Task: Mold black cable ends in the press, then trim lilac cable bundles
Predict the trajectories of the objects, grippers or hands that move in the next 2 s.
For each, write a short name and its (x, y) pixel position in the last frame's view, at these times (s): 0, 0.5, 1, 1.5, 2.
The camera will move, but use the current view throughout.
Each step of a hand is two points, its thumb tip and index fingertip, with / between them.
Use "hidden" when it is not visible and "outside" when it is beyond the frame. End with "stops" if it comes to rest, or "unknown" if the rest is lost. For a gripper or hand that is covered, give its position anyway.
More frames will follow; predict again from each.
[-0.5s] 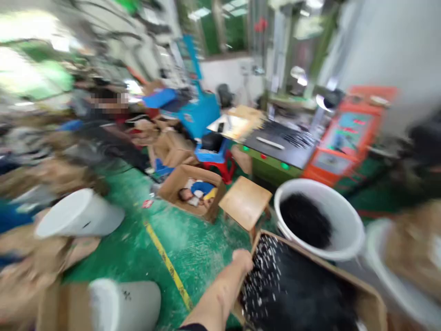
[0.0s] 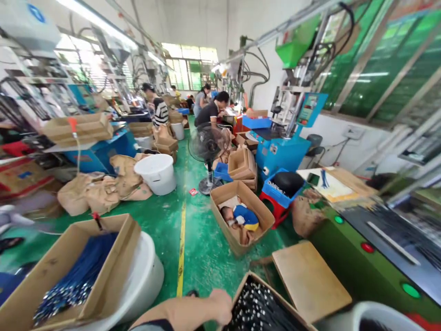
cardboard box of black cables: (263, 328) (193, 232) (178, 184) (165, 181) (153, 172)

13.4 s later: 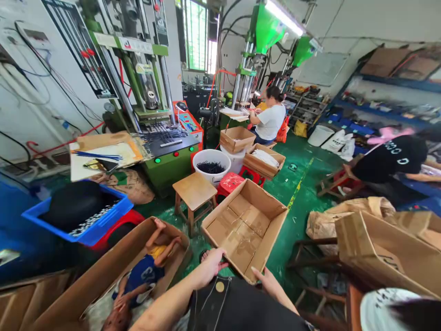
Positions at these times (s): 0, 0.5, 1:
shallow empty cardboard box: (245, 227) (244, 170) (231, 150)
left hand: (230, 238)/(228, 238) (202, 183)/(201, 183) (157, 147)/(147, 148)
right hand: (255, 265)/(253, 264) (240, 186)/(242, 187) (216, 150)/(214, 150)

